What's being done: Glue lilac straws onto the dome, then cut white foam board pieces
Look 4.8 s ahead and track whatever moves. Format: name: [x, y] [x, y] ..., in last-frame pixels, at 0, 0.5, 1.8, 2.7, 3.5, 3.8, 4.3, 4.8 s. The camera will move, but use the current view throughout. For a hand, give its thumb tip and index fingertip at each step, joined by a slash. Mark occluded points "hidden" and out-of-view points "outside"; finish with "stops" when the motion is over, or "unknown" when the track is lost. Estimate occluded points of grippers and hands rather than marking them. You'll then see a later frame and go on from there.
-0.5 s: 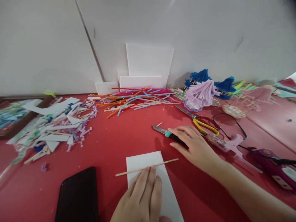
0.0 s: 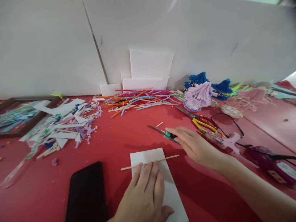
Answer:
green and black utility knife: [171, 136] [154, 152] [157, 154] [166, 152] [174, 151] [177, 151] [183, 149] [185, 149]
long thin wooden stick: [150, 163] [145, 164] [144, 164] [147, 164] [149, 163] stops
left hand: [174, 207]/[161, 172] [174, 211]/[160, 173] [172, 209]/[160, 172] [177, 217]/[159, 173] [175, 217]/[159, 175] outside/[159, 176] outside/[160, 175] [177, 221]/[160, 175]
right hand: [178, 140]/[163, 132] [160, 158]/[144, 162] [169, 157]/[150, 165] [175, 157]/[160, 163] [187, 152]/[168, 162] [189, 153]/[171, 160] [199, 151]/[176, 159] [201, 151]/[179, 159]

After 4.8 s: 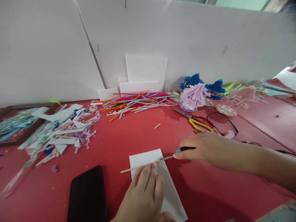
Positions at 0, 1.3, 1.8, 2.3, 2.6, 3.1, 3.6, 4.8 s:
green and black utility knife: [183, 149] [177, 127] [180, 130] stops
long thin wooden stick: [149, 164] [150, 164] [150, 165] [150, 163] [154, 141] [159, 124] [158, 130] [153, 167]
white foam board piece: [154, 184] [154, 184] [154, 184] [154, 180] [155, 178] [148, 174] [153, 166] [161, 168]
left hand: [177, 220]/[159, 176] [172, 205]/[161, 174] [171, 198]/[162, 173] [175, 213]/[169, 215] [179, 213]/[180, 203] [156, 192]/[150, 153] [156, 181]/[142, 153] [163, 195]/[161, 179]
right hand: [198, 150]/[177, 159] [176, 129]/[171, 120] [166, 149]/[162, 145] [164, 153]/[165, 158] [170, 140]/[164, 141] [175, 137]/[166, 134] [173, 142]/[162, 142] [166, 160]/[164, 164]

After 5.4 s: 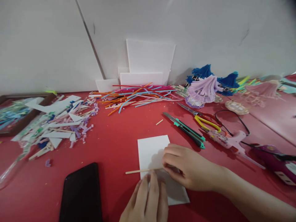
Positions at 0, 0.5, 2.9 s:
right hand: [167, 167]/[169, 172] [167, 165]/[169, 171] [185, 162]/[177, 167]

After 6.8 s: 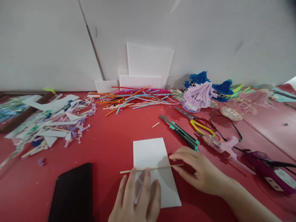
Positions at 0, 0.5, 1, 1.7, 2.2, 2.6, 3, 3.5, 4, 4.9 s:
green and black utility knife: [180, 133] [177, 129] [179, 150] [159, 161] [157, 163] [159, 164] [159, 163] [158, 164] [161, 163] [165, 162]
left hand: [149, 195]/[156, 183] [146, 194]/[158, 183] [147, 194]/[159, 183] [151, 197]/[160, 185] [150, 197]/[160, 185] [151, 197]/[160, 184] [151, 198]/[160, 185] [151, 198]/[160, 185] [153, 200]/[163, 187] [153, 201]/[162, 187]
right hand: [179, 164]/[171, 160] [177, 133]/[176, 125] [177, 156]/[165, 147] [162, 165]/[148, 165] [165, 167]/[149, 167] [167, 167]/[150, 167] [168, 168]/[149, 168] [167, 169]/[149, 167] [169, 168]/[152, 167] [175, 164]/[154, 164]

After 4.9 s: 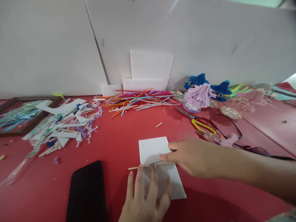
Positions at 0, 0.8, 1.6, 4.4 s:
right hand: [180, 159]/[160, 160] [183, 158]/[163, 161] [172, 161]/[163, 158] [178, 161]/[161, 161]

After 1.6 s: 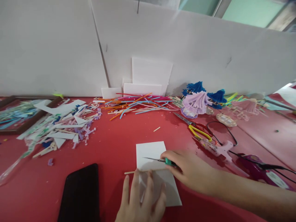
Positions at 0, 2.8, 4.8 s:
left hand: [156, 196]/[162, 185] [155, 201]/[164, 185] [148, 200]/[163, 183]
right hand: [169, 166]/[161, 163] [175, 167]/[158, 166] unknown

